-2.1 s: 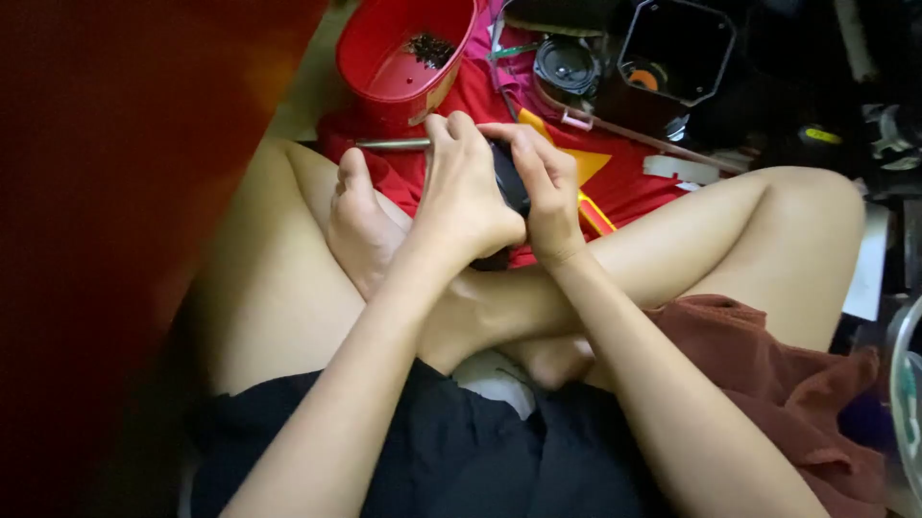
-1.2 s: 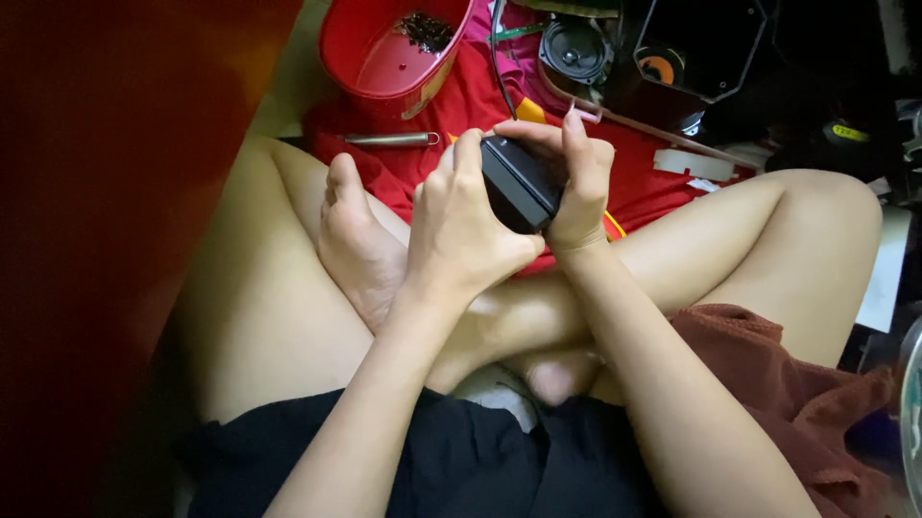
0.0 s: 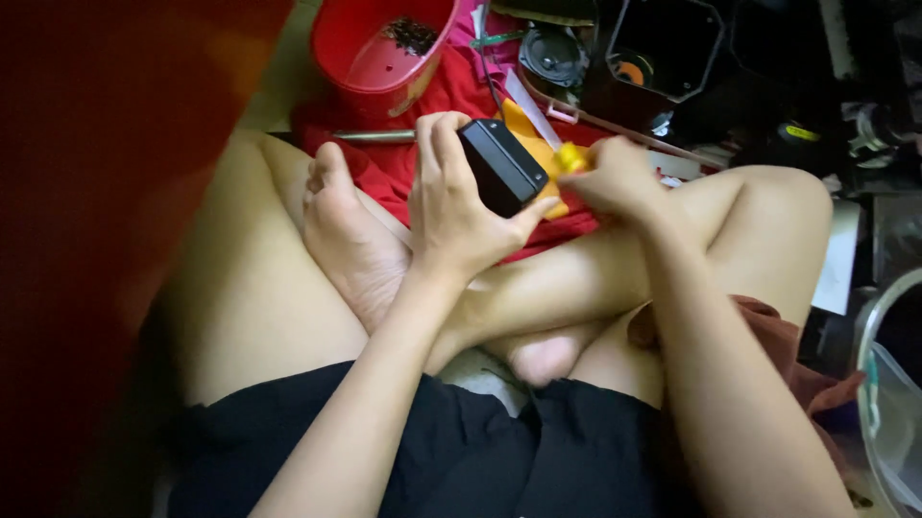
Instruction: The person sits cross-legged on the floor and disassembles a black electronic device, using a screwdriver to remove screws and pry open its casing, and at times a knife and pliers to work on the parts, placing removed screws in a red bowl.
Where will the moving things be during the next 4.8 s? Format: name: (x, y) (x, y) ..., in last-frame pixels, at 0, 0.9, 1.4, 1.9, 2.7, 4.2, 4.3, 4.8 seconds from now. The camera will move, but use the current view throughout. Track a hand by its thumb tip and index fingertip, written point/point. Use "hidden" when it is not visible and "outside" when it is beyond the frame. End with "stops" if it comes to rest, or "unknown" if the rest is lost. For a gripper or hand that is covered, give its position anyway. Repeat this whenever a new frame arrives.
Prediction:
yellow and red screwdriver: (566, 152) (678, 187) (649, 123) (611, 119) (640, 104) (587, 171) (581, 177) (582, 181)
left hand: (540, 210)/(472, 122) (536, 193)/(475, 134) (533, 193)/(475, 127) (548, 189)/(488, 123) (555, 198)/(488, 134) (559, 186)/(477, 119) stops
right hand: (562, 186)/(584, 175) (695, 197)/(723, 186) (656, 138)/(718, 100) (614, 148)/(649, 103) (640, 129)/(671, 94) (582, 197)/(611, 187) (579, 201)/(603, 193) (589, 295)/(618, 295)

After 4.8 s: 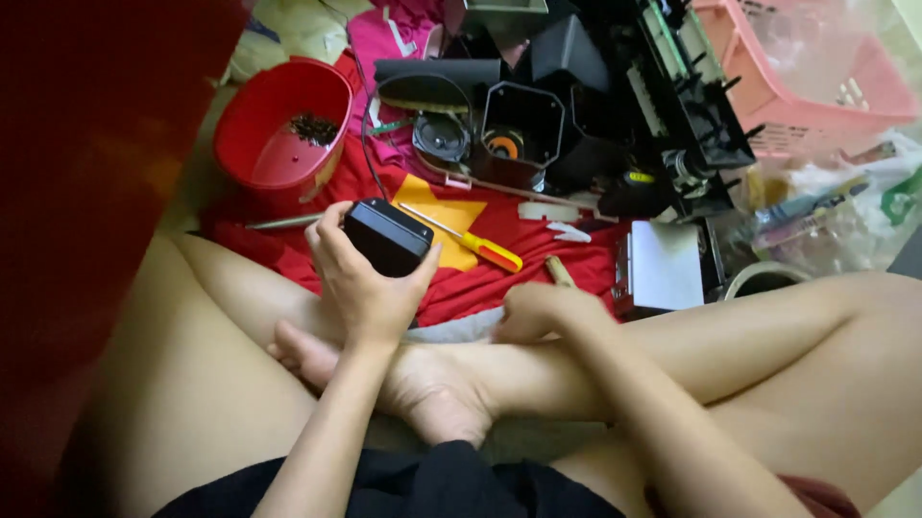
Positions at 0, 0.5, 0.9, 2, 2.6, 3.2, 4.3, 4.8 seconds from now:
black power adapter: (386, 237) (387, 241) (389, 236) (400, 256) (400, 256) (400, 256) (393, 245) (406, 243)
long blue-handled screwdriver: (576, 203) (576, 203) (567, 201) (617, 182) (714, 128) (592, 214) (570, 175) (521, 212)
brown cloth: (807, 498) (807, 498) (807, 498) (807, 498) (715, 395) (678, 428) stops
left hand: (442, 251)/(353, 204) (437, 260)/(350, 207) (436, 252)/(353, 205) (574, 250)/(515, 225) (619, 263)/(630, 253) (399, 309)/(364, 283) (434, 254)/(354, 220) (448, 261)/(367, 219)
right hand: (495, 341)/(522, 335) (590, 221)/(595, 216) (577, 221)/(584, 227) (633, 148)/(636, 161) (843, 130)/(821, 133) (684, 181)/(642, 194) (647, 132)/(626, 133) (519, 179)/(540, 175)

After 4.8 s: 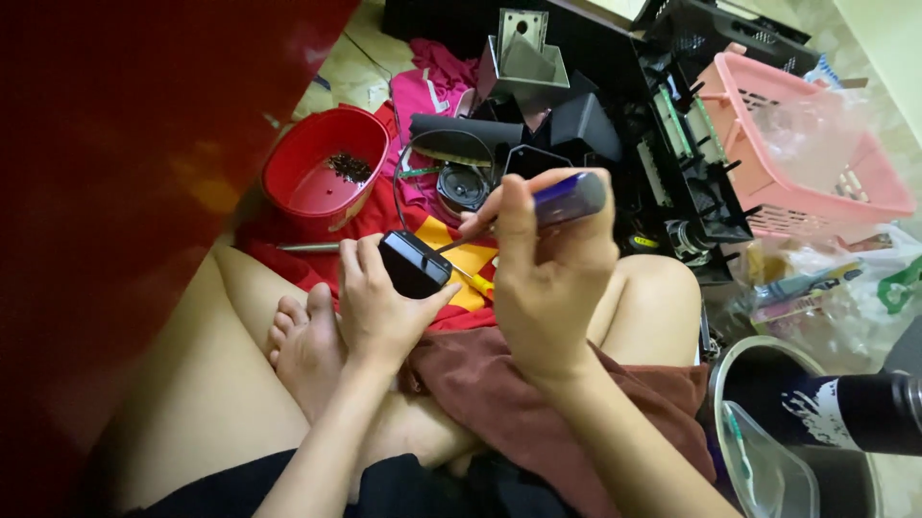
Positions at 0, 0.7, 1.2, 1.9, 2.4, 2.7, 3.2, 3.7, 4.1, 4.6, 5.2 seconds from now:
black power adapter: (415, 265) (415, 267) (424, 266) (422, 265) (436, 265) (442, 265) (444, 265) (449, 270) stops
long blue-handled screwdriver: (507, 219) (506, 251) (543, 235) (578, 222) (573, 286) (585, 288) (583, 287) (579, 278) (578, 274) (576, 275) (581, 281)
left hand: (451, 285)/(383, 240) (455, 292)/(385, 251) (457, 294)/(392, 250) (456, 291)/(387, 243) (466, 278)/(396, 252) (472, 285)/(406, 248) (471, 282)/(409, 241) (480, 283)/(450, 244) (475, 282)/(450, 249) stops
right hand: (506, 193)/(522, 191) (518, 175)/(503, 260) (573, 167)/(550, 227) (614, 142)/(601, 219) (608, 238)/(591, 280) (635, 231)/(596, 291) (619, 227)/(583, 289) (620, 217)/(585, 281) (626, 216)/(588, 276) (619, 216)/(586, 280) (618, 223)/(584, 288)

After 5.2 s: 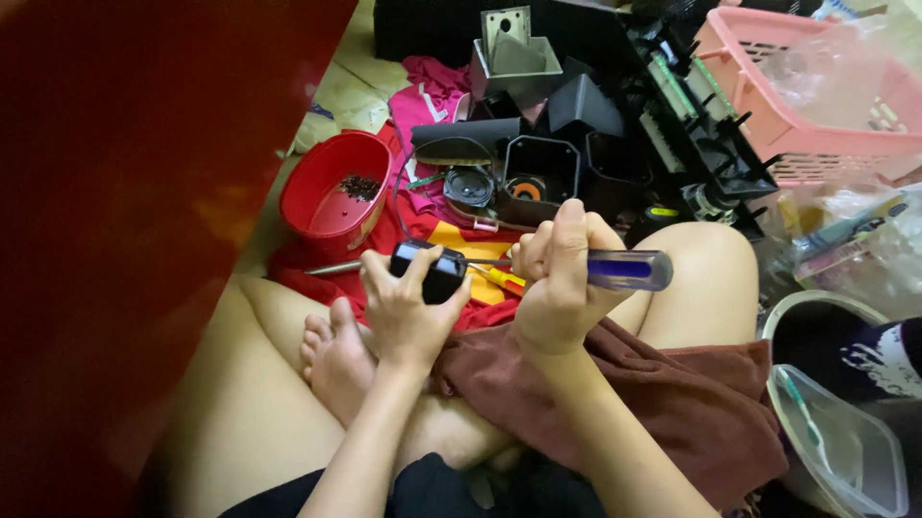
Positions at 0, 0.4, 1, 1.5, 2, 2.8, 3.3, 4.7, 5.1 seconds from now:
long blue-handled screwdriver: (555, 265) (572, 256) (576, 254) (571, 251) (576, 254) (564, 252) (566, 250) (530, 193) (555, 244)
steel knife with hanging loop: (316, 270) (316, 270) (298, 285) (310, 255) (338, 186) (379, 186) (369, 178) (393, 183) (358, 177)
left hand: (471, 281)/(438, 252) (465, 292)/(393, 233) (356, 267)/(353, 270) (380, 208)/(376, 190) (321, 79)/(317, 116) (371, 80)/(365, 122) (350, 63)/(341, 116) (409, 90)/(388, 142) (334, 68)/(315, 126)
right hand: (583, 199)/(560, 271) (614, 192)/(590, 261) (616, 194)/(594, 258) (610, 199)/(598, 253) (613, 201)/(600, 252) (605, 197)/(592, 252) (606, 195)/(599, 249) (561, 120)/(531, 181) (585, 187)/(572, 243)

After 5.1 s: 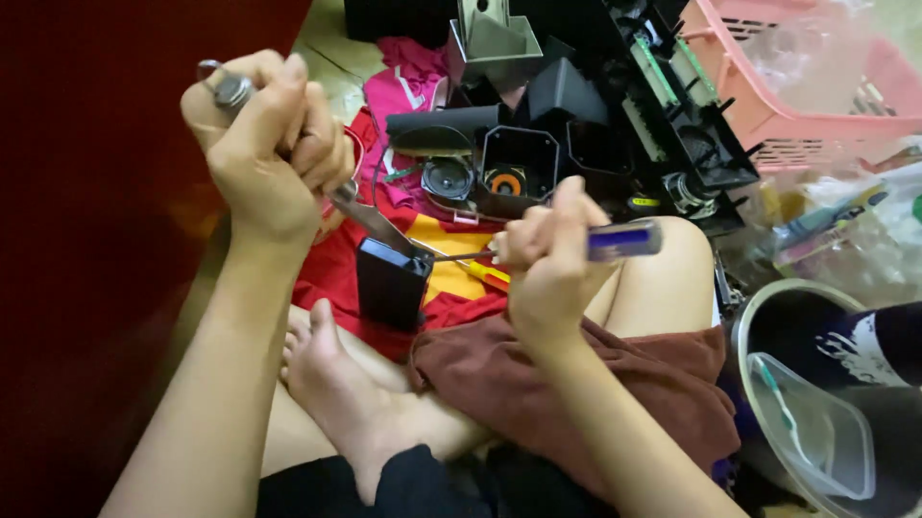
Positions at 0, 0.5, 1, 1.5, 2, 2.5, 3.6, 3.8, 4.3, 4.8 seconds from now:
long blue-handled screwdriver: (540, 249) (583, 258) (601, 259) (582, 256) (568, 262) (546, 256) (553, 281) (546, 285) (557, 277) (550, 284)
steel knife with hanging loop: (329, 184) (355, 192) (352, 190) (349, 197) (340, 193) (333, 195) (338, 182) (348, 166) (366, 158) (376, 167)
left hand: (290, 71)/(274, 135) (313, 82)/(301, 144) (304, 83)/(294, 148) (303, 97)/(291, 158) (283, 94)/(275, 155) (272, 91)/(266, 156) (296, 75)/(280, 139) (319, 49)/(299, 112) (340, 33)/(314, 101) (359, 52)/(334, 115)
right hand: (572, 188)/(559, 248) (643, 205)/(620, 257) (665, 206)/(638, 264) (634, 199)/(619, 258) (605, 207)/(589, 265) (578, 193)/(561, 257) (604, 226)/(578, 280) (589, 228)/(563, 269) (609, 222)/(582, 280) (597, 226)/(568, 278)

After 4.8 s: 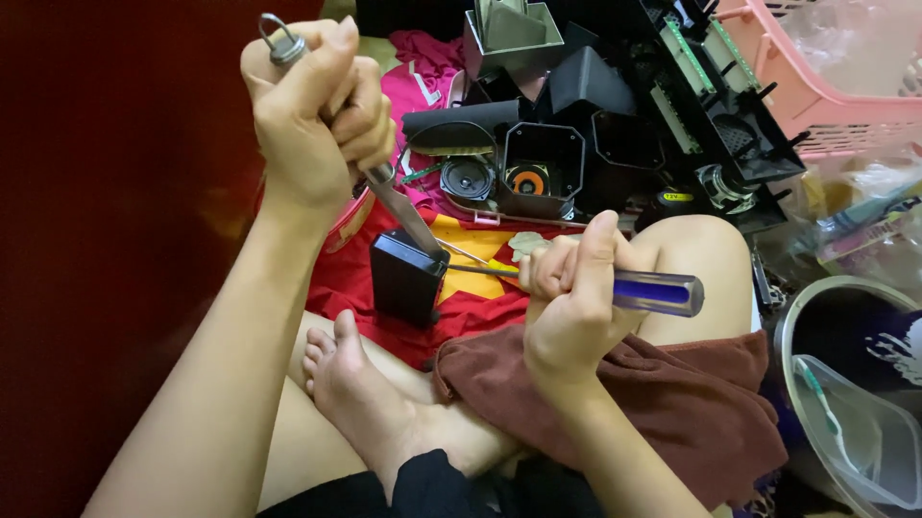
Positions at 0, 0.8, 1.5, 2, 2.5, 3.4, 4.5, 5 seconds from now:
black power adapter: (406, 278) (406, 278) (406, 278) (406, 278) (397, 275) (370, 269) stops
long blue-handled screwdriver: (562, 282) (593, 255) (569, 229) (549, 293) (606, 288) (577, 255) (565, 270) (533, 189)
steel knife with hanging loop: (367, 163) (346, 190) (325, 196) (325, 196) (356, 208) (321, 197) (303, 198) (297, 205)
left hand: (341, 34)/(319, 107) (301, 75)/(289, 144) (279, 83)/(270, 151) (256, 86)/(260, 148) (325, 128)/(322, 169) (255, 99)/(246, 163) (217, 101)/(221, 167) (213, 103)/(216, 175)
right hand: (612, 218)/(581, 275) (665, 198)/(640, 240) (623, 160)/(605, 210) (550, 284)/(512, 290) (663, 239)/(646, 281) (645, 203)/(629, 243) (645, 227)/(611, 270) (567, 106)/(561, 165)

